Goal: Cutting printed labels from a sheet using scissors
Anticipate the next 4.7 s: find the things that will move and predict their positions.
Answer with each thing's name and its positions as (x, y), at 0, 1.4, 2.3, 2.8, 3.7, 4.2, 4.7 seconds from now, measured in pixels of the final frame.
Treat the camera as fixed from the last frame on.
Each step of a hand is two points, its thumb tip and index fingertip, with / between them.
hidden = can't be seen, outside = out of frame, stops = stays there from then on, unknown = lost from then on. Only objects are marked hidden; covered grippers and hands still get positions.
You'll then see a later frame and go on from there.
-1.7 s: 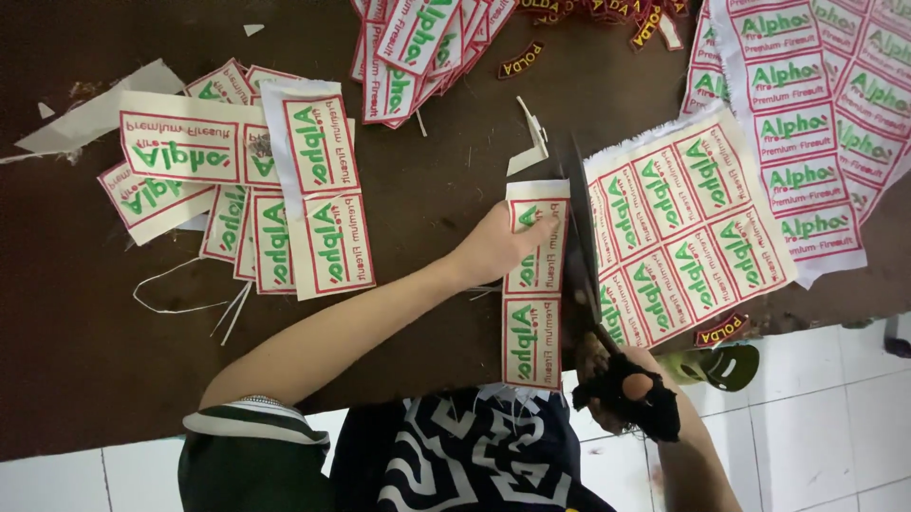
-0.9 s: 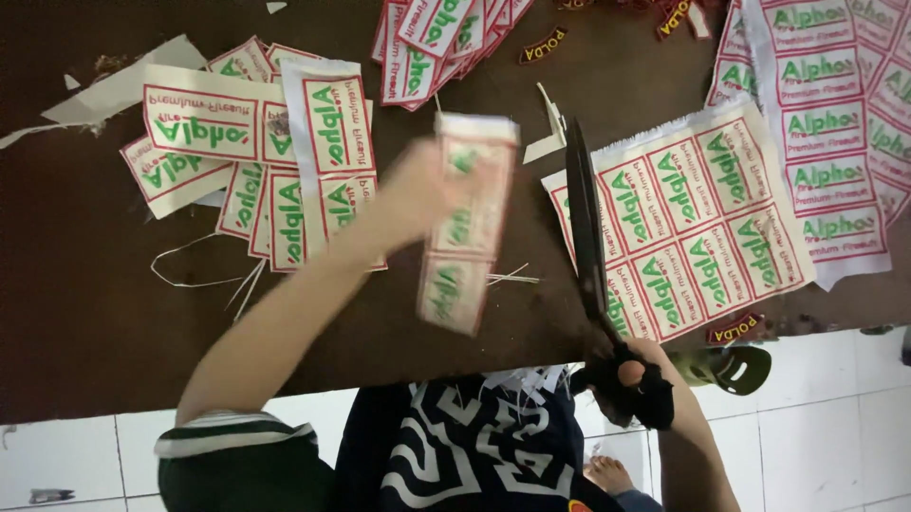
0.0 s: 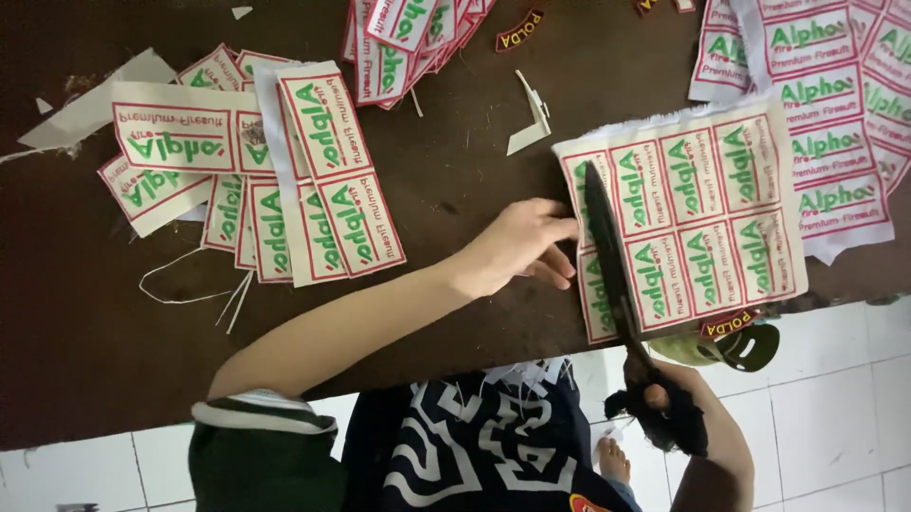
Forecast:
large black scissors: (628, 330) (598, 369) (592, 336) (591, 336) (589, 333) (589, 334) (580, 328)
sheet of Alpha labels: (680, 220) (601, 118) (599, 134) (595, 128) (597, 126) (603, 142) (590, 143)
left hand: (580, 232)/(588, 237) (542, 115)/(548, 110) (545, 139)/(549, 128) (545, 136)/(550, 129) (552, 138)/(557, 123) (561, 176)/(563, 153) (549, 181)/(556, 159)
right hand: (656, 388)/(645, 403) (650, 443)/(594, 424) (637, 416)/(590, 407) (633, 415)/(582, 402) (614, 396)/(596, 407) (629, 405)/(602, 406) (614, 394)/(589, 405)

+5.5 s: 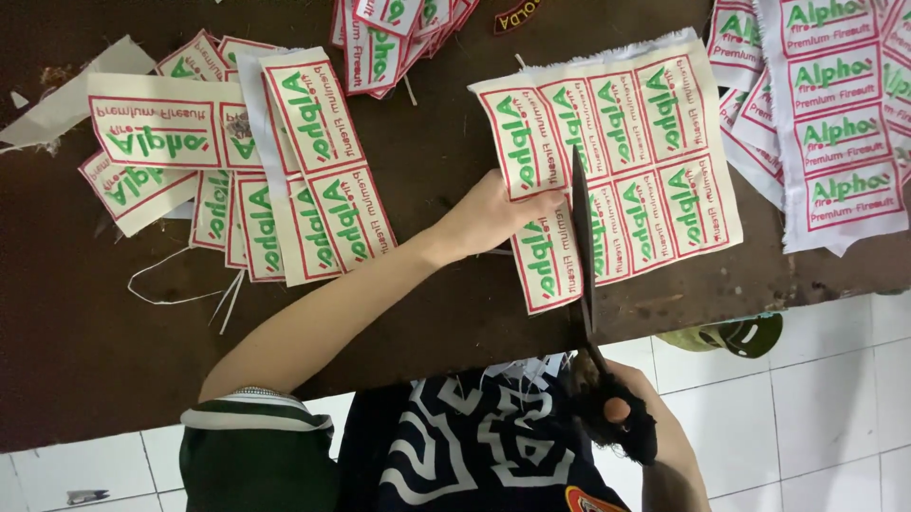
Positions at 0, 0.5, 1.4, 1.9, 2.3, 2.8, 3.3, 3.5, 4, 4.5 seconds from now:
sheet of Alpha labels: (609, 174) (608, 173) (623, 189) (613, 189) (606, 188) (605, 196) (607, 197) (607, 196) (612, 205) (611, 211)
left hand: (561, 197)/(574, 175) (558, 196)/(572, 170) (560, 185)/(558, 193) (545, 160)/(552, 159) (541, 157)/(542, 151) (543, 164)/(549, 159) (549, 166)/(559, 154) (550, 165)/(558, 159) (556, 182)/(563, 169) (558, 184)/(572, 175)
right hand: (623, 403)/(581, 405) (603, 391)/(589, 406) (617, 394)/(589, 404) (640, 402)/(595, 401) (640, 411)/(592, 409) (631, 391)/(588, 397) (608, 385)/(593, 397) (600, 383)/(593, 399) (618, 396)/(585, 396) (601, 383)/(586, 399)

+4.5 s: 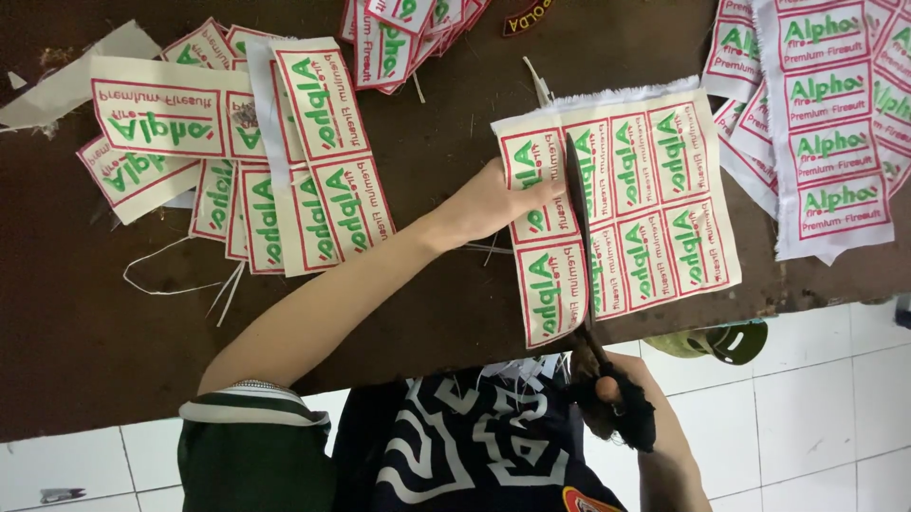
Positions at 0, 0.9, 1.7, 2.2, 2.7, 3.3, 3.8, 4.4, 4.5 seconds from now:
large black scissors: (587, 321) (586, 319) (594, 306) (593, 308) (593, 298) (591, 299) (587, 298) (654, 335) (648, 329)
sheet of Alpha labels: (619, 213) (628, 225) (629, 227) (631, 229) (668, 227) (660, 231) stops
strip of two Alpha labels: hidden (538, 247) (545, 253) (546, 252) (546, 262) (540, 257) (325, 167) (340, 158) (340, 158)
left hand: (567, 186)/(579, 178) (561, 184)/(573, 174) (566, 190)/(565, 193) (567, 191)/(572, 186) (569, 204)/(585, 188) (567, 202)/(518, 206) (344, 97)/(322, 80) (553, 217)/(552, 224) (557, 205)/(561, 217)
right hand: (604, 382)/(585, 399) (625, 396)/(588, 396) (623, 371)/(595, 389) (620, 376)/(592, 390) (604, 374)/(593, 378) (617, 361)/(591, 378) (606, 357)/(594, 390) (673, 395)/(643, 399) (670, 393)/(645, 398)

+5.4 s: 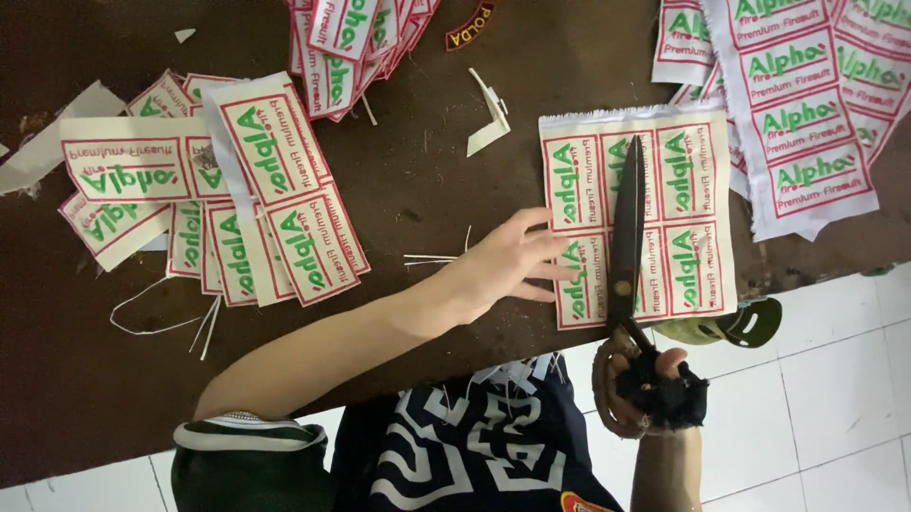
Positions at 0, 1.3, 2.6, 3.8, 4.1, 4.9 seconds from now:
large black scissors: (622, 313) (593, 381) (568, 344) stops
sheet of Alpha labels: (638, 222) (536, 123) (530, 140) (525, 140) (525, 140) (545, 168)
left hand: (567, 237)/(556, 215) (508, 145)/(523, 130) (499, 162)/(517, 164) (499, 162)/(517, 140) (502, 163)/(513, 138) (527, 201)/(540, 167)
right hand: (684, 351)/(625, 376) (644, 458)/(612, 460) (602, 418)/(571, 413) (585, 408)/(586, 414) (579, 404)/(590, 415) (591, 412)/(576, 416)

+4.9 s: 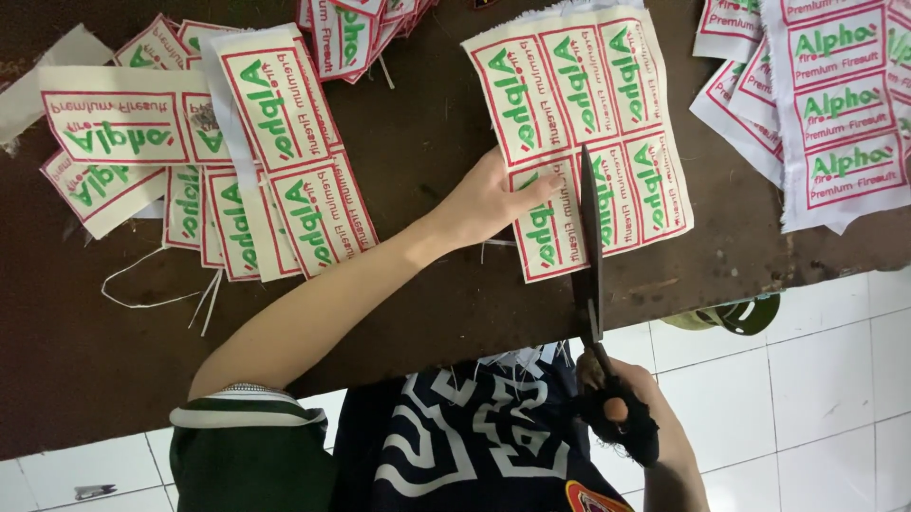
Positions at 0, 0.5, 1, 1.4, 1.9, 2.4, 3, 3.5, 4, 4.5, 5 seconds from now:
large black scissors: (591, 327) (591, 326) (582, 313) (582, 310) (584, 312) (584, 311) (579, 312) (579, 308) (577, 310) stops
sheet of Alpha labels: (584, 145) (582, 144) (583, 146) (582, 141) (582, 152) (581, 157) (580, 157) (586, 182) (590, 185) (591, 186) (594, 202)
left hand: (561, 180)/(573, 143) (561, 182)/(576, 149) (559, 187)/(576, 157) (560, 184)/(573, 152) (554, 174)/(567, 138) (555, 180)/(567, 138) (555, 181)/(572, 150) (558, 206)/(578, 174) (564, 195)/(582, 176) (548, 150)/(577, 131) (555, 173)/(583, 153)
right hand: (617, 405)/(593, 405) (606, 401)/(595, 403) (600, 392)/(574, 388) (592, 379)/(578, 390) (603, 389)/(581, 386) (592, 385)/(577, 389) (595, 386)/(577, 390) (606, 393)/(572, 390) (591, 385)/(576, 391) (591, 397)/(572, 390) (595, 395)/(566, 386)

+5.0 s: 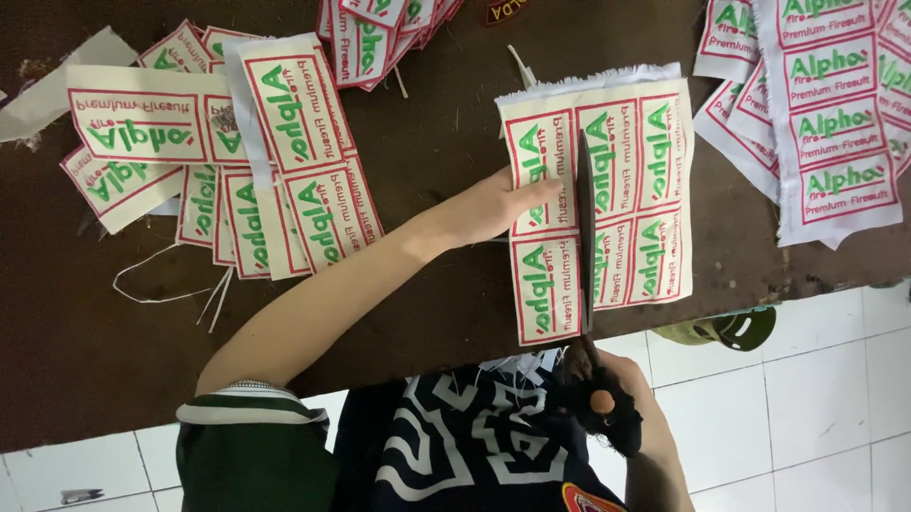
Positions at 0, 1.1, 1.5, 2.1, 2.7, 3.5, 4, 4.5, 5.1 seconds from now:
large black scissors: (585, 320) (589, 320) (589, 313) (578, 310) (589, 301) (591, 282) (593, 285) (589, 284) (643, 326)
sheet of Alpha labels: (599, 210) (603, 221) (602, 223) (600, 221) (604, 226) (619, 224) (627, 215) stops
strip of two Alpha labels: hidden hidden hidden (527, 232) (540, 243) (543, 242) (521, 235) (297, 150) (315, 157)
left hand: (562, 181)/(589, 164) (556, 176)/(581, 178) (557, 182)/(584, 180) (549, 145)/(566, 141) (557, 169)/(585, 165) (553, 168)/(566, 161) (549, 144)/(561, 150) (276, 43)/(233, 84) (547, 249)/(544, 236)
right hand: (598, 398)/(568, 391) (609, 399)/(547, 357) (604, 391)/(553, 370) (593, 384)/(589, 393) (620, 388)/(600, 384) (610, 363)/(598, 372) (613, 358)/(598, 369) (613, 351)/(607, 366) (660, 390)/(644, 403)

